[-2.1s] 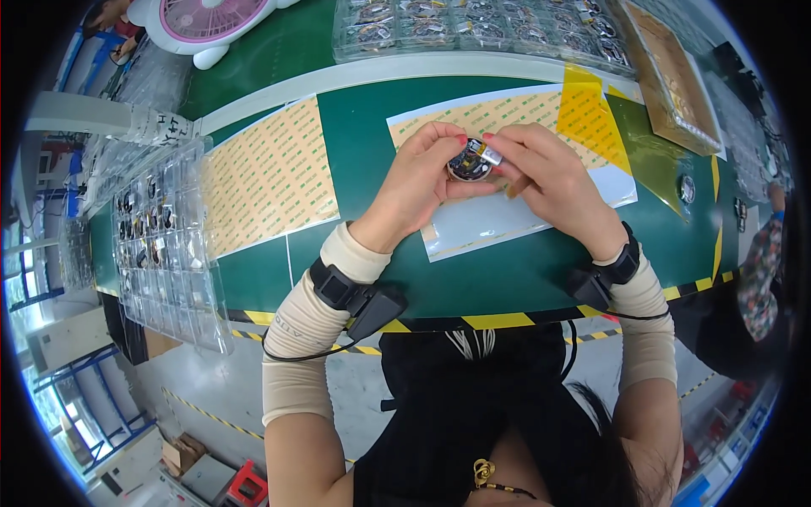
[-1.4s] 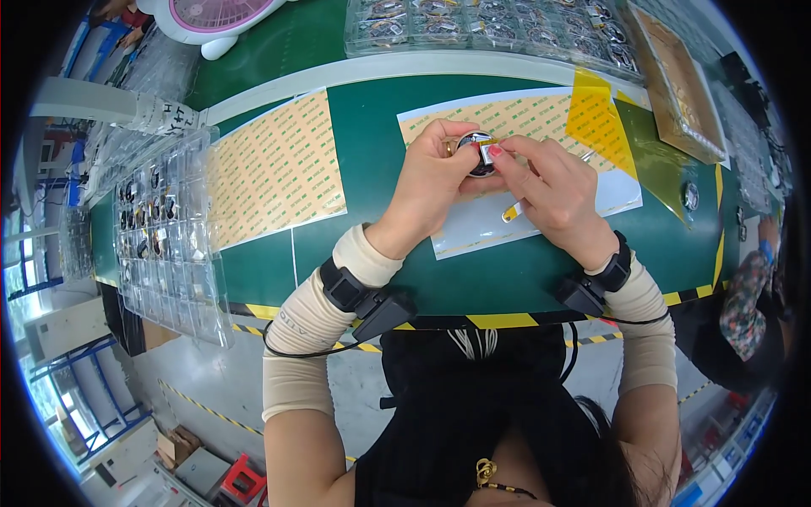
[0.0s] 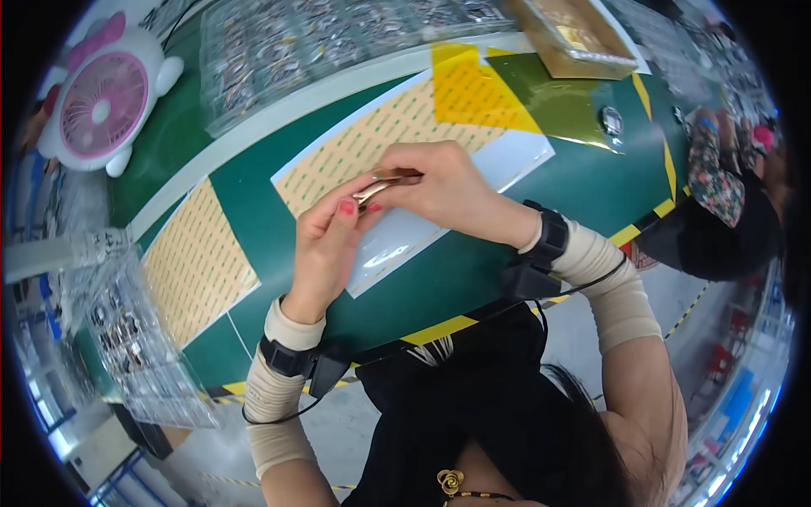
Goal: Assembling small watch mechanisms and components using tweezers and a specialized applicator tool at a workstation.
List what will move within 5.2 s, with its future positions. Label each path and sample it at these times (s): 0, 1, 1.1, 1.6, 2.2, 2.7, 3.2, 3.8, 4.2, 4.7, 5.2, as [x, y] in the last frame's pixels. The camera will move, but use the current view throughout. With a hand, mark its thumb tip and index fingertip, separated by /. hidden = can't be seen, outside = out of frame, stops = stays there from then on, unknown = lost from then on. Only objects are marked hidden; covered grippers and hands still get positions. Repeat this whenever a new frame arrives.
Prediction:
round watch mechanism: [369, 193] [480, 10] [482, 8] hidden hidden hidden hidden hidden hidden hidden hidden
round watch mechanism: hidden hidden hidden [458, 9] [334, 169] [335, 169] [338, 178] [345, 188] [346, 185] [349, 196] [349, 186]
metal tweezers with yellow end: [398, 175] [485, 3] outside outside [403, 215] [422, 171] [408, 169] [415, 173] [508, 34] [474, 108] [432, 197]
small beige adhesive patch: hidden hidden hidden hidden hidden [352, 226] [346, 213] [339, 197] [438, 16] hidden hidden
left hand: [353, 203]/[380, 173] [366, 188]/[374, 155] [366, 188]/[375, 154] [364, 191]/[378, 161] [318, 167]/[337, 150] [315, 167]/[342, 155] [337, 176]/[355, 162] [316, 174]/[357, 165] [317, 174]/[356, 158] [338, 181]/[358, 167] [335, 174]/[339, 170]
right hand: [382, 194]/[392, 181] [492, 9]/[489, 5] [496, 5]/[497, 2] [480, 8]/outside [391, 208]/[386, 225] [407, 172]/[392, 174] [396, 167]/[384, 157] [406, 178]/[392, 170] [527, 33]/[510, 18] [415, 149]/[384, 127] [399, 189]/[373, 180]

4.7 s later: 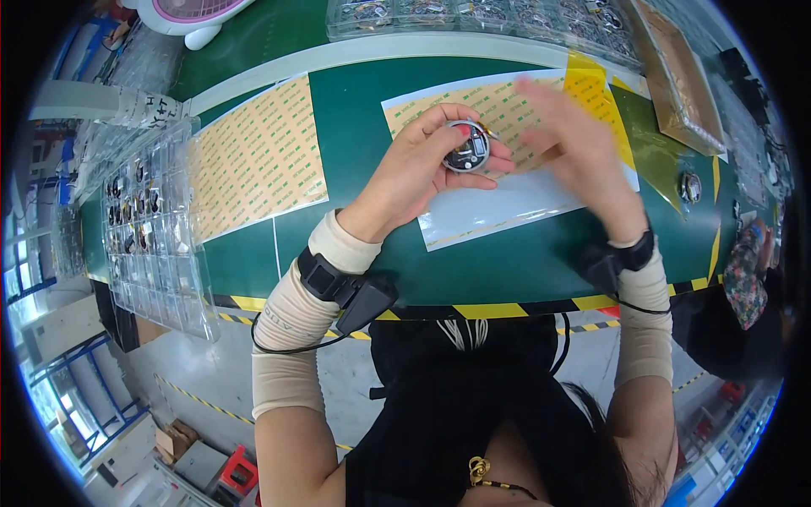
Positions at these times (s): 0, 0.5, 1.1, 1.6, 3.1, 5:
round watch mechanism: [465, 146] [470, 136] [479, 133] [492, 136] [707, 188] hidden
metal tweezers with yellow end: [610, 122] [550, 181] [515, 196] [539, 150] hidden hidden
left hand: [462, 127]/[485, 123] [462, 119]/[463, 117] [466, 131]/[465, 116] [474, 144]/[476, 115] [498, 165]/[510, 144] unknown
right hand: [538, 132]/[524, 98] [517, 160]/[505, 140] [502, 154]/[489, 141] [496, 149]/[493, 119] [696, 173]/[712, 177] [653, 86]/[655, 85]

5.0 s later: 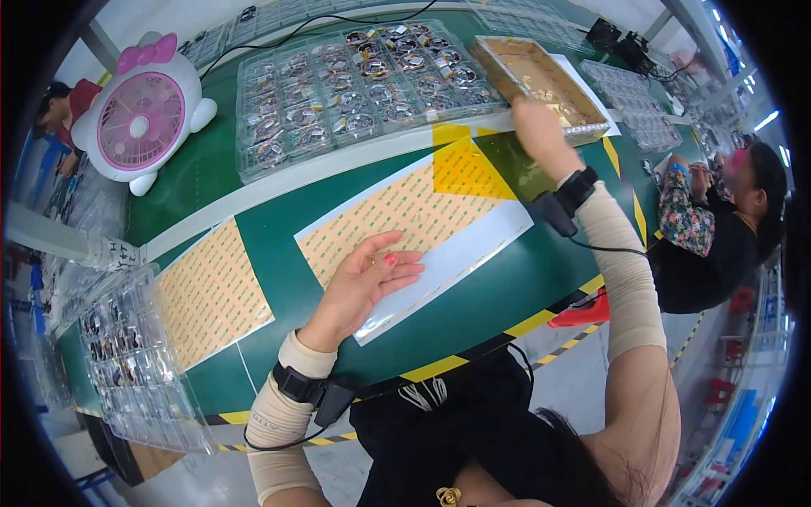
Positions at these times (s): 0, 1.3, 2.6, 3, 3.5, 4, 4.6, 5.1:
round watch mechanism: hidden [455, 64] [356, 228] [340, 221] [346, 225] [350, 227] stops
metal tweezers with yellow end: hidden hidden [462, 187] [402, 263] [397, 206] [401, 193] [396, 283] [417, 234]
right hand: [516, 114]/[518, 112] [460, 62]/[459, 59] [446, 146]/[421, 164] [393, 263]/[383, 266] [396, 196]/[379, 196] [415, 181]/[400, 180] [392, 279]/[381, 278] [406, 233]/[394, 223]

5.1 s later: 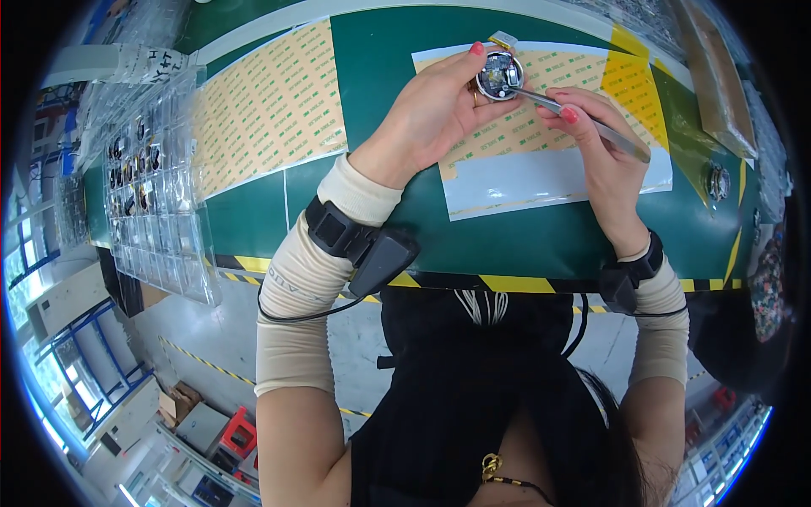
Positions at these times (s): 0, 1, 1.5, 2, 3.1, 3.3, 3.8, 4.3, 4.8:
round watch mechanism: [499, 75] [507, 94] [501, 95] [505, 93] [503, 95] [503, 95] [504, 91] [506, 84] [491, 88]
metal tweezers with yellow end: [583, 122] [529, 144] [525, 139] [538, 135] [520, 139] [525, 131] [566, 102] [608, 74] hidden
left hand: [473, 45]/[509, 60] [493, 55]/[524, 84] [496, 60]/[522, 92] [494, 58]/[522, 87] [493, 60]/[519, 87] [495, 63]/[519, 86] [502, 75]/[525, 86] [498, 83]/[524, 75] [484, 83]/[509, 72]
right hand: [573, 113]/[558, 95] [545, 123]/[527, 98] [536, 121]/[525, 105] [544, 107]/[540, 90] [534, 115]/[525, 99] [530, 108]/[520, 96] [530, 95]/[525, 82] [570, 56]/[556, 55] [736, 73]/[735, 83]

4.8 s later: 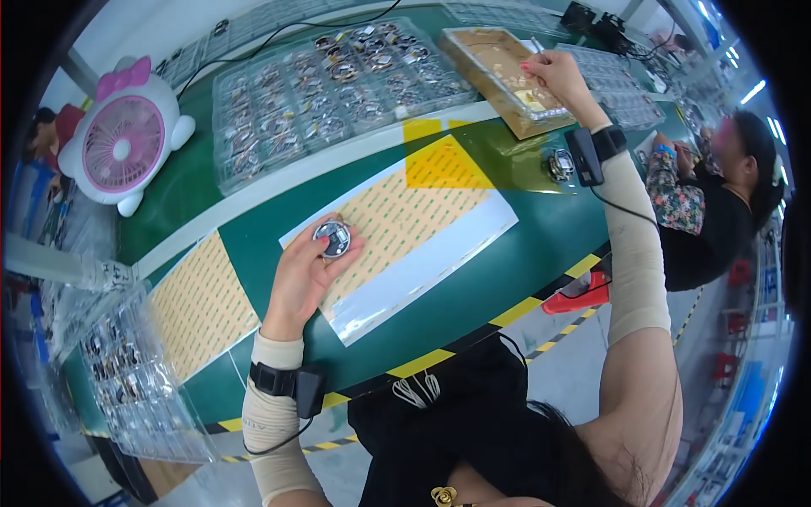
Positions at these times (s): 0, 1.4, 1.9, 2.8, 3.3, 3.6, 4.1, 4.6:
round watch mechanism: [332, 240] [477, 224] [511, 186] [513, 171] [540, 213] [539, 211] [540, 209] [408, 200]
metal tweezers with yellow end: [539, 51] [535, 74] [555, 64] [606, 146] [594, 192] [588, 194] [589, 193] [500, 157]
left hand: [325, 240]/[340, 220] [482, 215]/[493, 209] [516, 178]/[520, 189] [517, 165]/[522, 176] [542, 213]/[534, 208] [541, 214]/[531, 209] [543, 213]/[534, 207] [396, 193]/[416, 184]
right hand: [522, 60]/[528, 69] [540, 83]/[538, 76] [554, 72]/[547, 57] [598, 118]/[587, 130] [585, 186]/[580, 184] [586, 186]/[579, 185] [588, 185]/[580, 182] [502, 145]/[487, 141]

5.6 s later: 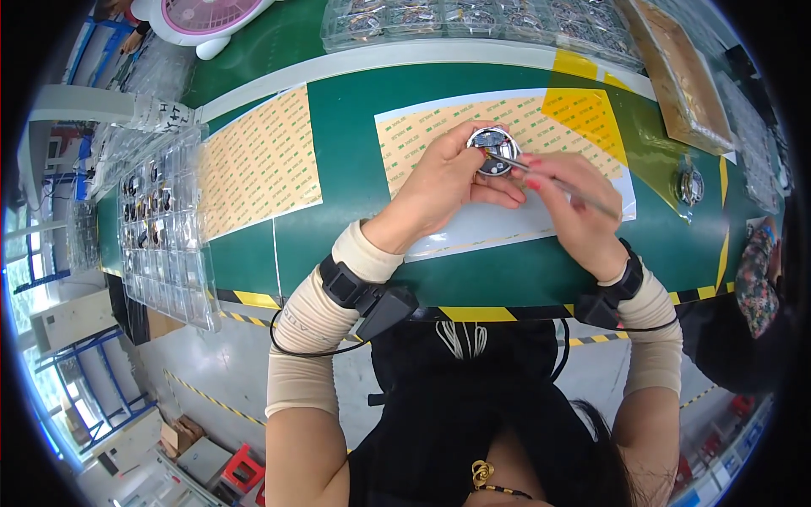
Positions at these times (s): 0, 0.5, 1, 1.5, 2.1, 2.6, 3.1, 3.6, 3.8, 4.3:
round watch mechanism: [492, 151] [444, 131] [446, 132] [447, 140] [449, 153] [448, 153] [466, 160] stops
metal tweezers with yellow end: [553, 183] [501, 185] [504, 183] [530, 153] [527, 160] [724, 125] [502, 160] [501, 177] [508, 173] [522, 193]
small beige adhesive patch: hidden hidden [420, 199] [430, 179] [442, 156] hidden hidden hidden hidden hidden
left hand: [482, 150]/[505, 133] [436, 135]/[455, 118] [436, 129]/[458, 121] [447, 141]/[469, 131] [435, 128]/[471, 138] [431, 132]/[472, 134] [451, 140]/[485, 135] [460, 152]/[469, 139] [461, 155]/[469, 143] [459, 148]/[470, 141]
right hand: [548, 166]/[542, 154] [486, 180]/[475, 180] [497, 176]/[480, 167] [513, 143]/[502, 128] [509, 160]/[496, 150] [719, 100]/[715, 83] [521, 150]/[491, 116] [509, 171]/[481, 130] [518, 163]/[492, 129] [512, 167]/[492, 136]

